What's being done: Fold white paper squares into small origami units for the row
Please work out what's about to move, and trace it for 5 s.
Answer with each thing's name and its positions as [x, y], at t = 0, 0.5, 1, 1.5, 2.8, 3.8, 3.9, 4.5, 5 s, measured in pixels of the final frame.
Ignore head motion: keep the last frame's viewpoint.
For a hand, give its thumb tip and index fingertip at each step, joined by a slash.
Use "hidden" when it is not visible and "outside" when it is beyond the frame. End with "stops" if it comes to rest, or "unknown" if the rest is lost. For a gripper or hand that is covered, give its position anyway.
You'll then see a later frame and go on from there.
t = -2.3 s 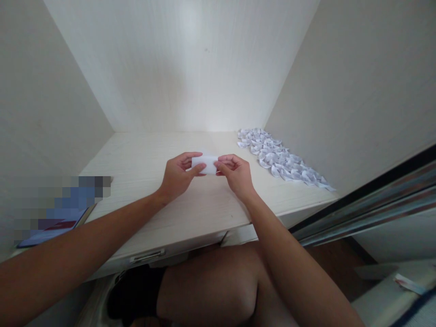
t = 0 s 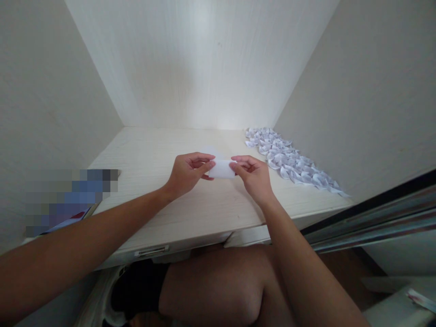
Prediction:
small white paper square: [222, 169] [223, 169] [223, 170] [223, 171] [222, 176] [226, 177] [228, 177] [223, 182] [222, 183]
left hand: [219, 163]/[215, 159] [220, 164]/[215, 161] [219, 165]/[215, 163] [221, 167]/[217, 162] [222, 168]/[217, 164] [224, 171]/[220, 165] [224, 170]/[219, 164] [224, 172]/[218, 168] [225, 177]/[219, 171]
right hand: [228, 163]/[230, 160] [229, 165]/[231, 161] [228, 166]/[230, 162] [227, 166]/[228, 162] [222, 171]/[222, 175] [221, 167]/[223, 174] [223, 164]/[226, 174] [220, 170]/[221, 174] [221, 170]/[221, 174]

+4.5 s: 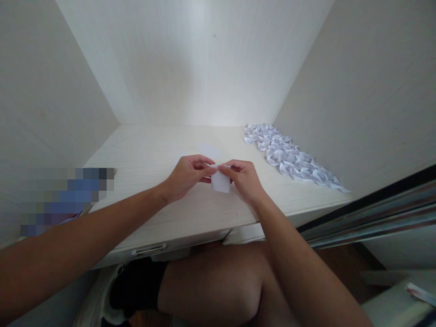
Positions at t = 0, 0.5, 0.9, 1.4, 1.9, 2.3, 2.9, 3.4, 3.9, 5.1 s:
small white paper square: [220, 179] [220, 180] [221, 181] [239, 172] [227, 174] [224, 166] stops
left hand: [221, 168]/[215, 165] [222, 174]/[216, 167] [224, 180]/[219, 169] [217, 177]/[223, 165] [216, 175]/[225, 176] [216, 170]/[221, 168] [220, 169]/[219, 169] [223, 170]/[219, 154] [223, 166]/[218, 158] [225, 175]/[216, 164]
right hand: [217, 166]/[218, 171] [218, 166]/[219, 171] [221, 163]/[221, 168] [235, 157]/[238, 161] [227, 160]/[226, 157] [227, 178]/[226, 168] [227, 167]/[229, 174] [226, 164]/[228, 173] [226, 163]/[235, 158] [231, 161]/[231, 161]

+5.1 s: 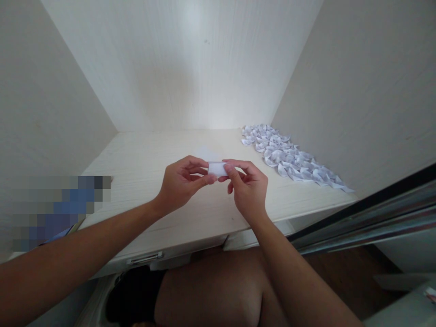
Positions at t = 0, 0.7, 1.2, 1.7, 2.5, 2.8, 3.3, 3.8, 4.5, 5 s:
small white paper square: [217, 169] [217, 169] [217, 171] [216, 172] [218, 178] [216, 181] [215, 180] [213, 178] stops
left hand: [217, 179]/[209, 169] [214, 175]/[209, 168] [215, 169]/[212, 163] [216, 168]/[212, 166] [219, 174]/[215, 172] [217, 176]/[215, 169] [216, 175]/[213, 170] [213, 173]/[209, 164] [214, 170]/[207, 159] [212, 170]/[210, 163]
right hand: [223, 164]/[224, 165] [224, 165]/[225, 169] [221, 166]/[226, 172] [220, 166]/[228, 171] [219, 174]/[219, 174] [219, 175]/[219, 181] [217, 177]/[215, 182] [216, 174]/[215, 180] [214, 164]/[216, 169] [212, 167]/[214, 173]

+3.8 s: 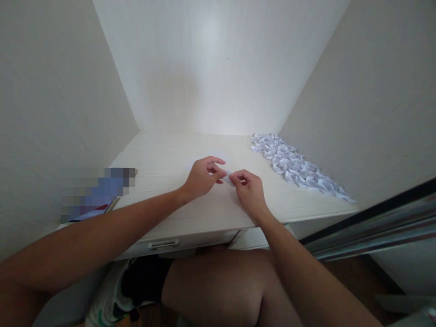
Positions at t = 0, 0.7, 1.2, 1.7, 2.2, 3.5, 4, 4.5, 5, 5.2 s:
small white paper square: [228, 178] [232, 172] [232, 175] [231, 180] [230, 178] [231, 180] [230, 179] [231, 181] [230, 188] [227, 194]
left hand: [229, 173]/[226, 165] [234, 169]/[227, 160] [232, 169]/[229, 164] [235, 177]/[229, 168] [239, 184]/[231, 170] [230, 174]/[229, 169] [232, 172]/[230, 168] [232, 175]/[229, 172] [230, 184]/[229, 175] [224, 190]/[228, 182]
right hand: [231, 174]/[229, 180] [234, 164]/[234, 170] [232, 167]/[232, 173] [232, 172]/[232, 177] [234, 172]/[233, 178] [232, 172]/[232, 178] [234, 175]/[229, 176] [234, 178]/[231, 177] [230, 179]/[233, 181] [231, 191]/[228, 182]

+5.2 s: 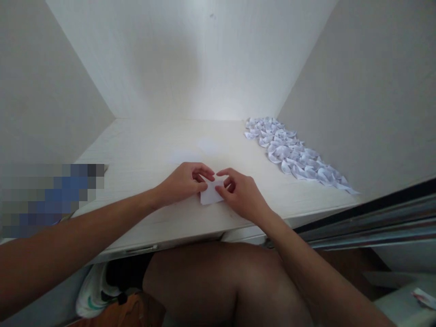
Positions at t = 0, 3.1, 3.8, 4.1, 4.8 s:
small white paper square: [213, 190] [210, 183] [210, 184] [210, 181] [208, 175]
right hand: [217, 187]/[214, 177] [218, 180]/[210, 183] [219, 180]/[212, 186] [217, 177]/[211, 181] [209, 181]/[209, 167]

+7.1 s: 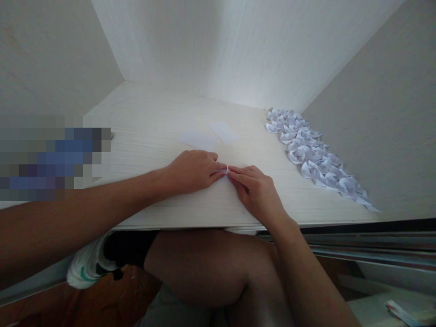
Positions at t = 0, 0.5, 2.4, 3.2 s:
small white paper square: [227, 174] [227, 175] [229, 181] [229, 185]
left hand: [224, 172]/[222, 171] [224, 172]/[222, 172] [227, 171]/[226, 173] [228, 183]/[222, 178]
right hand: [233, 177]/[222, 173] [235, 178]/[223, 173] [236, 199]/[232, 179] [237, 196]/[236, 175]

